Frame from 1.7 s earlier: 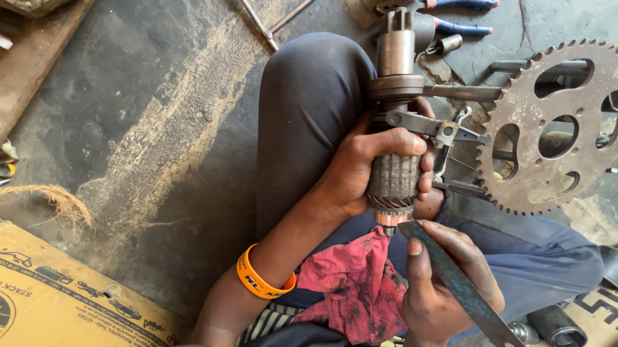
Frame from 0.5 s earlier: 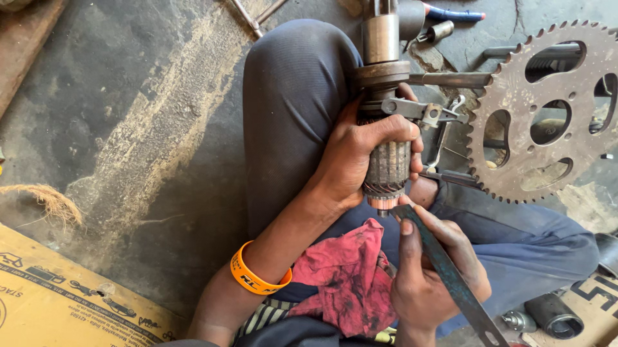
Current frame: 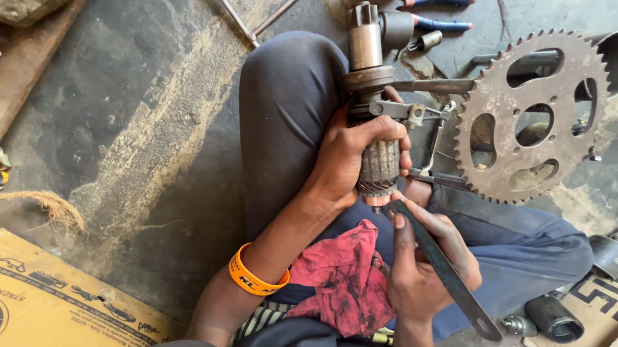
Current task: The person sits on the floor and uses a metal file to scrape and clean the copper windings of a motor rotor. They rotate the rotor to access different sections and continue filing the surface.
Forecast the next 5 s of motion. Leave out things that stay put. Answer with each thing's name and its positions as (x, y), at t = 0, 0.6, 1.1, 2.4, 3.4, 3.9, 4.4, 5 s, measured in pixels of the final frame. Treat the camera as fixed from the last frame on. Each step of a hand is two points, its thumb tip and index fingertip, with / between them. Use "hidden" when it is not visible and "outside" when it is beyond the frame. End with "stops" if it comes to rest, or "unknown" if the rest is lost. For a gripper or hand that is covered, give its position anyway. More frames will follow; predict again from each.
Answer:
flat blue metal file blade: (444, 270) (465, 273) (451, 267) (461, 255) (445, 255) (443, 258) (449, 250) (455, 255)
left hand: (397, 126)/(398, 100) (387, 124)/(394, 98) (377, 128)/(398, 98) (387, 123)/(395, 95) (386, 125)/(396, 101) (390, 125)/(397, 100) (391, 125)/(399, 102) (384, 123)/(398, 100)
right hand: (403, 213)/(412, 197) (401, 237)/(406, 220) (404, 218)/(416, 203) (416, 199)/(421, 193) (408, 207)/(395, 223) (404, 203)/(391, 214) (408, 208)/(400, 223) (412, 211)/(399, 223)

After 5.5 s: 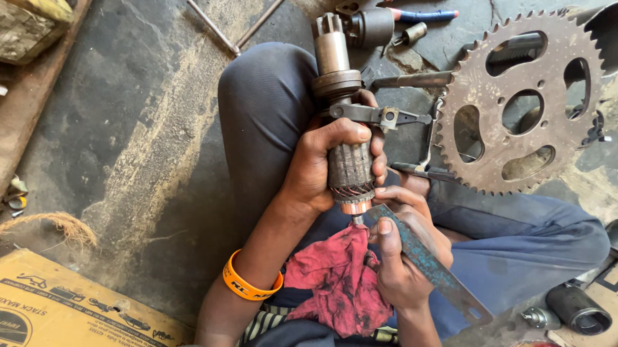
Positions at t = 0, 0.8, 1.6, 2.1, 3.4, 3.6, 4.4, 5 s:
metal motor rotor with copper windings: (344, 120) (342, 120) (343, 118) (344, 118) (348, 117) (346, 122) (405, 221) (386, 214)
flat blue metal file blade: (428, 264) (438, 269) (429, 263) (430, 263) (433, 253) (421, 267) (443, 250) (484, 289)
left hand: (361, 131)/(374, 106) (358, 126)/(371, 100) (361, 129)/(373, 104) (360, 128)/(373, 102) (363, 128)/(372, 100) (361, 126)/(369, 101) (420, 254)/(438, 221) (389, 258)/(414, 217)
right hand: (383, 216)/(374, 230) (396, 224)/(381, 240) (382, 209)/(378, 224) (392, 217)/(378, 239) (385, 204)/(383, 213) (370, 218)/(372, 225) (407, 238)/(398, 224) (416, 255)/(408, 253)

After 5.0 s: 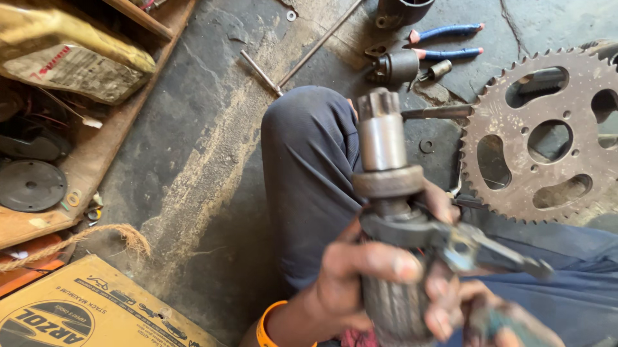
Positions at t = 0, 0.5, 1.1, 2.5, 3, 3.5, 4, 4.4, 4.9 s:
metal motor rotor with copper windings: (396, 236) (361, 173) (359, 167) (542, 140) (544, 140) (527, 142) (423, 127) (420, 118) (421, 119)
flat blue metal file blade: (517, 330) (448, 308) (449, 302) (587, 288) (597, 295) (567, 291) (479, 249) (463, 245) (463, 243)
left hand: (397, 276)/(423, 240) (359, 181)/(387, 160) (362, 177)/(387, 152) (581, 148)/(561, 125) (582, 153)/(560, 119) (554, 148)/(534, 122) (446, 131)/(437, 101) (437, 128)/(438, 104) (438, 127)/(438, 108)
right hand: (441, 287)/(433, 284) (409, 263)/(398, 274) (397, 248)/(396, 272) (554, 227)/(548, 214) (553, 229)/(534, 244) (523, 233)/(510, 226) (440, 204)/(437, 192) (436, 199)/(435, 185) (437, 201)/(431, 184)

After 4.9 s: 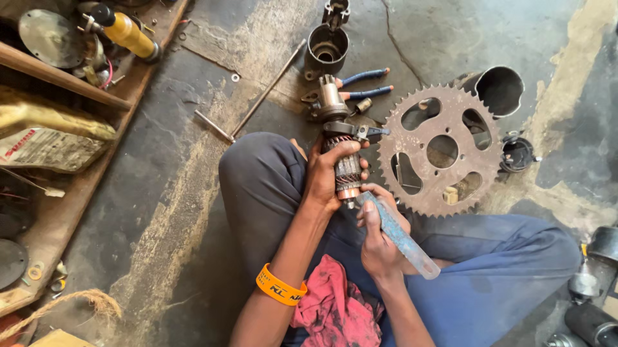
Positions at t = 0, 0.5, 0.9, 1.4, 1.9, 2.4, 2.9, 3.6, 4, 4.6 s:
flat blue metal file blade: (398, 235) (397, 234) (394, 229) (396, 227) (445, 266) (439, 198) (470, 164) (424, 243) (420, 245) (410, 237)
metal stand with sprocket top: (441, 151) (441, 151) (441, 151) (441, 151) (441, 151) (438, 151) (450, 114) (449, 109) stops
left hand: (354, 145)/(352, 132) (354, 146)/(351, 131) (353, 144)/(344, 130) (354, 146)/(346, 130) (344, 141)/(345, 132) (340, 146)/(346, 143) (341, 151)/(349, 141) (352, 158)/(366, 142) (359, 156)/(362, 138) (359, 151)/(349, 124)
right hand: (369, 204)/(363, 192) (366, 199)/(363, 187) (365, 196)/(362, 186) (363, 194)/(360, 187) (414, 233)/(397, 232) (433, 167)/(438, 140) (459, 132)/(448, 116) (385, 215)/(381, 209) (378, 214)/(383, 201) (379, 204)/(370, 206)

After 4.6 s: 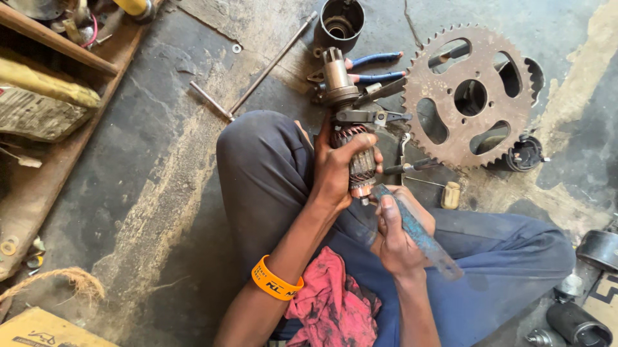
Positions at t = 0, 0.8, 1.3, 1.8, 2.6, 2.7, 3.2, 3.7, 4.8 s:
flat blue metal file blade: (417, 232) (420, 234) (414, 230) (416, 223) (423, 249) (404, 272) (364, 270) (335, 266) (335, 266)
stained red rag: (331, 300) (331, 300) (331, 300) (331, 300) (331, 300) (331, 300) (331, 300) (327, 299) outside
left hand: (372, 138)/(361, 109) (371, 138)/(360, 115) (369, 137)/(357, 115) (371, 140)/(357, 113) (359, 141)/(367, 115) (358, 144)/(367, 106) (353, 148)/(365, 96) (353, 142)/(366, 117) (355, 142)/(361, 117)
right hand: (389, 196)/(378, 198) (392, 198)/(381, 189) (383, 196)/(376, 188) (380, 195)/(372, 189) (393, 230)/(375, 247) (370, 264)/(371, 286) (325, 278)/(326, 289) (327, 307)/(338, 296) (350, 277)/(358, 236)

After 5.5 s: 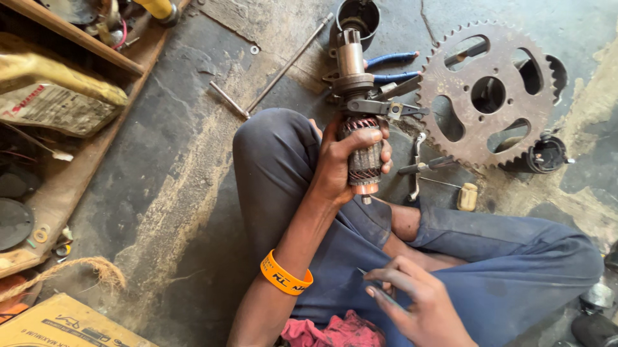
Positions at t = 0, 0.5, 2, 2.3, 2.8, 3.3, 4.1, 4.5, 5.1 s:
metal motor rotor with copper windings: (359, 119) (357, 119) (339, 120) stops
flat blue metal file blade: (391, 300) (446, 227) (426, 209) (421, 210) (442, 217) (423, 214) (423, 209) (427, 207) (412, 218)
left hand: (374, 133)/(378, 117) (375, 132)/(373, 112) (362, 125)/(350, 98) (361, 124)/(351, 101) (353, 121)/(354, 107) (356, 122)/(357, 95) (360, 121)/(357, 111) (360, 123)/(362, 116) (360, 123)/(357, 110)
right hand: (373, 295)/(371, 280) (409, 208)/(406, 202) (375, 184)/(376, 167) (375, 183)/(376, 166) (392, 189)/(395, 170) (376, 182)/(378, 166) (378, 178)/(379, 167) (384, 182)/(386, 169) (374, 180)/(377, 169)

